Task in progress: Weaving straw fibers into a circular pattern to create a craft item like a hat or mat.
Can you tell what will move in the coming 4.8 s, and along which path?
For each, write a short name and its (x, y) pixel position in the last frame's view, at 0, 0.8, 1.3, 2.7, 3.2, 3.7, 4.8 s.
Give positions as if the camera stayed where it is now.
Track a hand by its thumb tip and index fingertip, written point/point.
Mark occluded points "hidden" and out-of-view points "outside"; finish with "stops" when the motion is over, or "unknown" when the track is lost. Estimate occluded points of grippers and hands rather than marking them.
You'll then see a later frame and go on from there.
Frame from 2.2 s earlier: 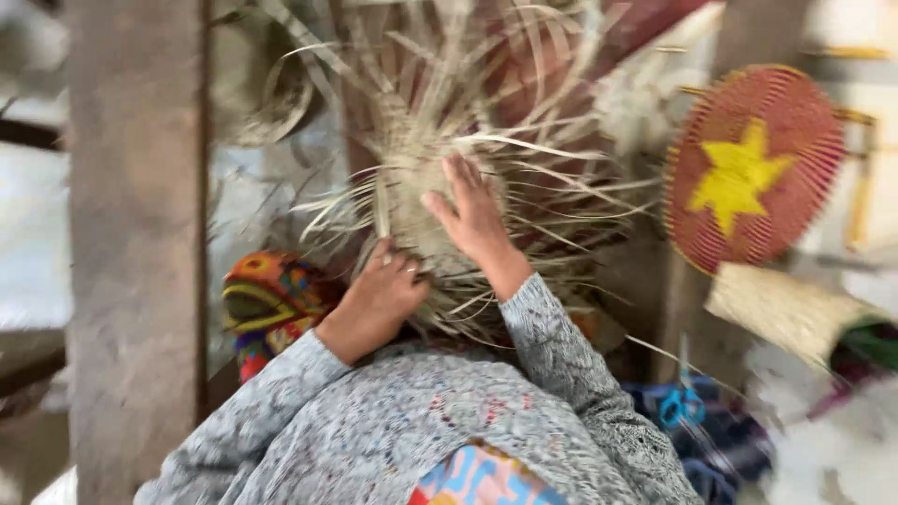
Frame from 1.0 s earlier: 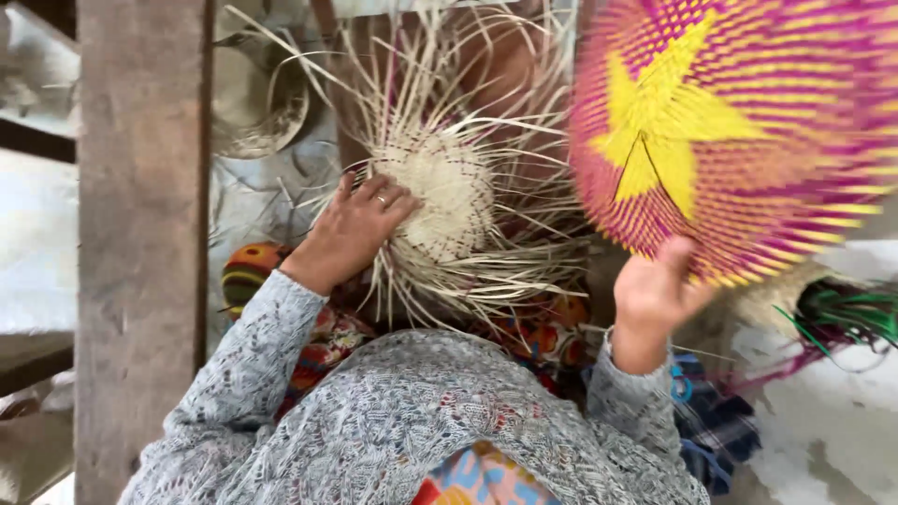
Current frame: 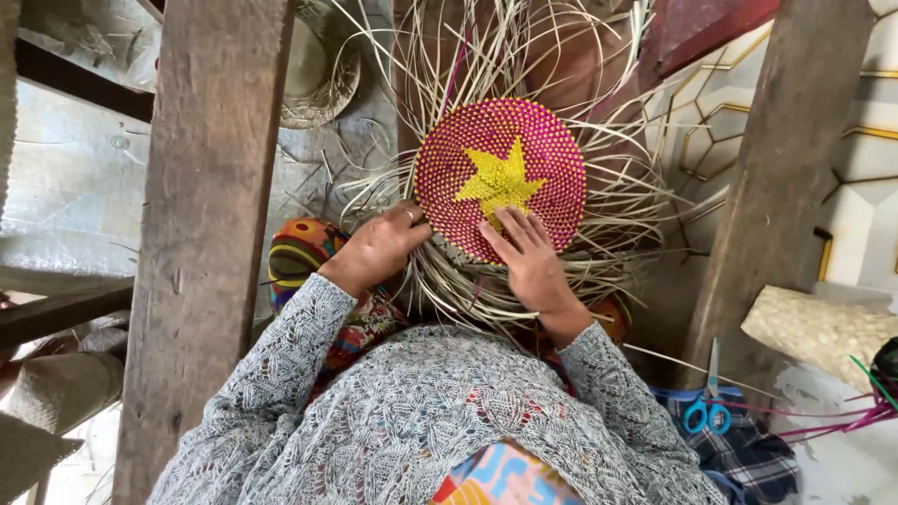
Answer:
round magenta woven mat with yellow star: (500, 180) (490, 180) (479, 187) (799, 188) (732, 205) stops
unfinished circular straw weaving with loose strands: (470, 231) (463, 238) (455, 242) (486, 202) (479, 198) (481, 197) (491, 228)
left hand: (412, 231)/(432, 233) (408, 235)/(430, 240) (408, 243)/(429, 245) (435, 263)/(466, 248) (419, 243)/(426, 198) (466, 353)/(481, 332) (437, 214)/(433, 209)
right hand: (513, 245)/(478, 223) (500, 248)/(466, 222) (492, 254)/(464, 226) (724, 244)/(742, 202) (548, 237)/(562, 187) (443, 289)/(457, 248) (469, 276)/(476, 252)

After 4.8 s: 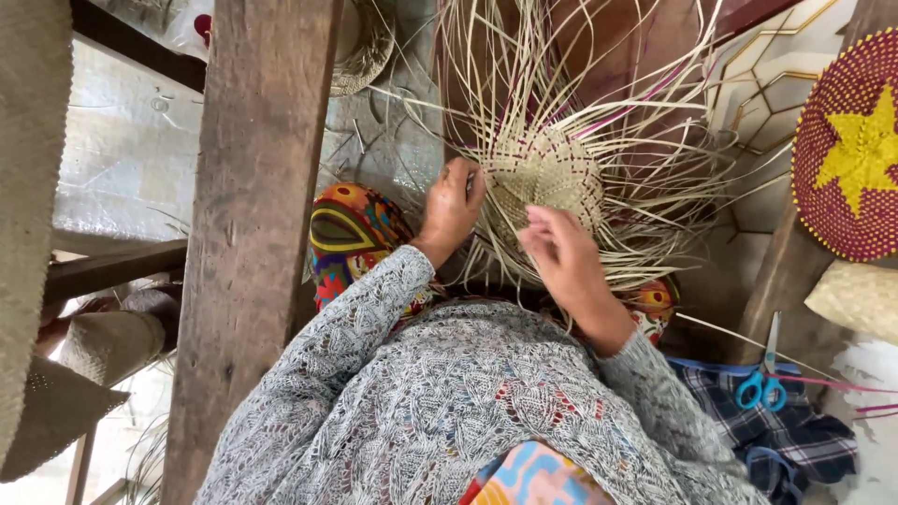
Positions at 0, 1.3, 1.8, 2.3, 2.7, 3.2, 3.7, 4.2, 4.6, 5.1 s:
unfinished circular straw weaving with loose strands: (542, 189) (542, 191) (544, 190) (538, 186) (562, 173) (545, 181) stops
left hand: (483, 176)/(479, 171) (472, 174)/(477, 170) (463, 186)/(469, 180) (458, 225)/(467, 218) (484, 207)/(496, 194) (452, 214)/(461, 208) (470, 228)/(468, 221) (474, 230)/(472, 227) stops
right hand: (518, 238)/(526, 213) (494, 203)/(493, 201) (493, 204)/(493, 201) (493, 242)/(492, 199) (523, 218)/(520, 184) (517, 206)/(507, 188) (514, 216)/(499, 203) (581, 256)/(584, 263) (498, 248)/(488, 247) (488, 239)/(496, 235)

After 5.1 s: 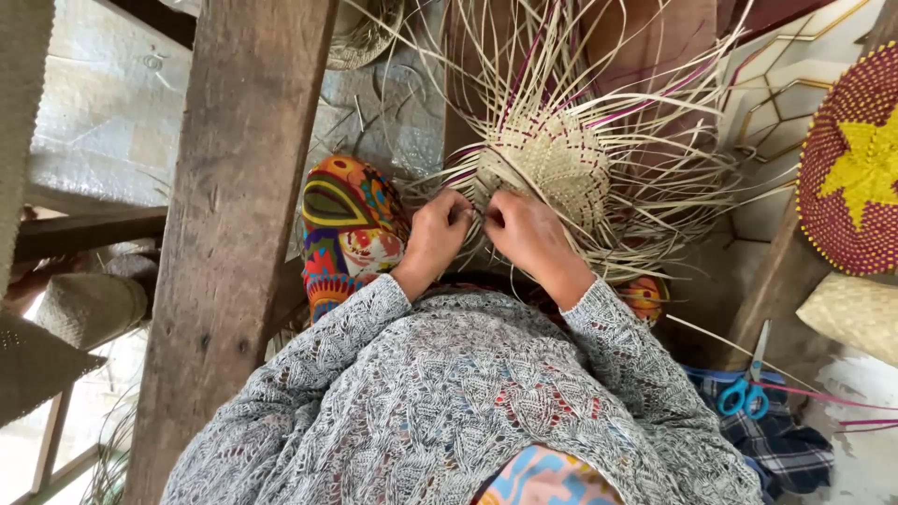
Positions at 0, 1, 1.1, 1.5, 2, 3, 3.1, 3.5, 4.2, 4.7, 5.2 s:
unfinished circular straw weaving with loose strands: (544, 173) (542, 168) (542, 168) (543, 169) (539, 165) stops
left hand: (466, 207)/(471, 209) (463, 205)/(466, 201) (463, 207)/(466, 201) (462, 211)/(466, 204) (465, 205)/(469, 198) (472, 185)/(472, 184) (472, 186)/(471, 184) (479, 177)/(474, 174) (475, 188)/(474, 187) (467, 179)/(469, 186) (452, 223)/(443, 238)
right hand: (483, 223)/(492, 220) (477, 215)/(487, 214) (476, 214)/(486, 213) (476, 220)/(476, 220) (476, 196)/(473, 201) (478, 191)/(473, 186) (480, 186)/(473, 182) (476, 172)/(472, 171) (456, 176)/(462, 175) (424, 254)/(412, 255) (445, 234)/(417, 256)

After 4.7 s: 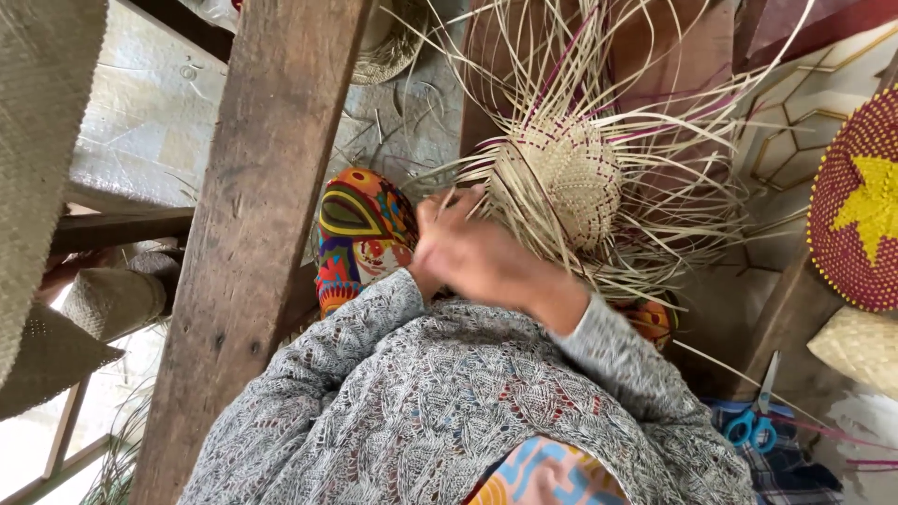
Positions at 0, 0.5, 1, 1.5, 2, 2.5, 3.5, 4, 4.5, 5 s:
left hand: (480, 194)/(481, 200) (462, 236)/(453, 250) (478, 207)/(470, 205) (482, 213)/(484, 208) (482, 218)/(484, 217) (485, 215)/(492, 212) (483, 215)/(492, 216) (482, 213)/(489, 216) (495, 209)/(493, 201) (495, 206)/(498, 203)
right hand: (433, 265)/(421, 265) (454, 247)/(425, 266) (495, 185)/(491, 187) (481, 197)/(475, 198) (477, 200)/(470, 196) (503, 219)/(492, 216) (494, 222)/(509, 239) (481, 169)/(474, 196) (501, 211)/(496, 213) (498, 211)/(491, 204)

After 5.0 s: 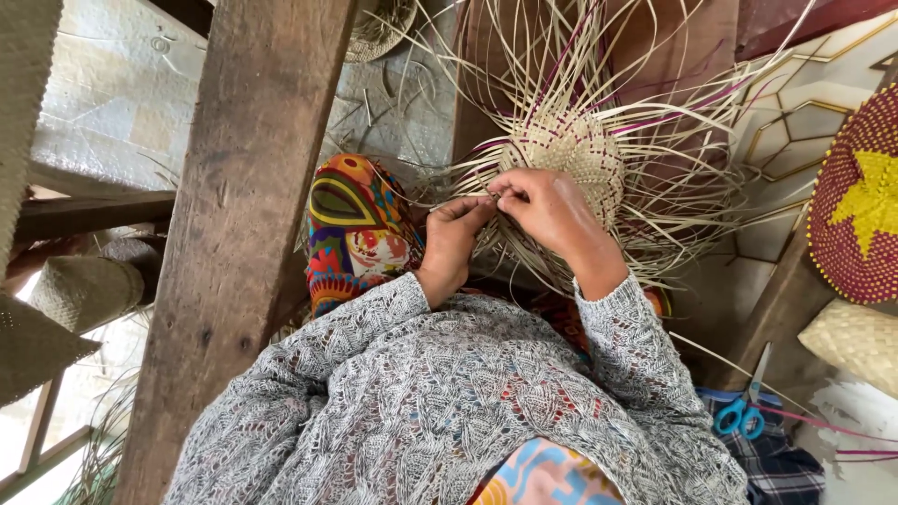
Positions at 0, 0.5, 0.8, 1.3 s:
right hand: (500, 205)/(492, 198) (495, 190)/(486, 189) (498, 175)/(488, 176) (536, 100)/(525, 93)

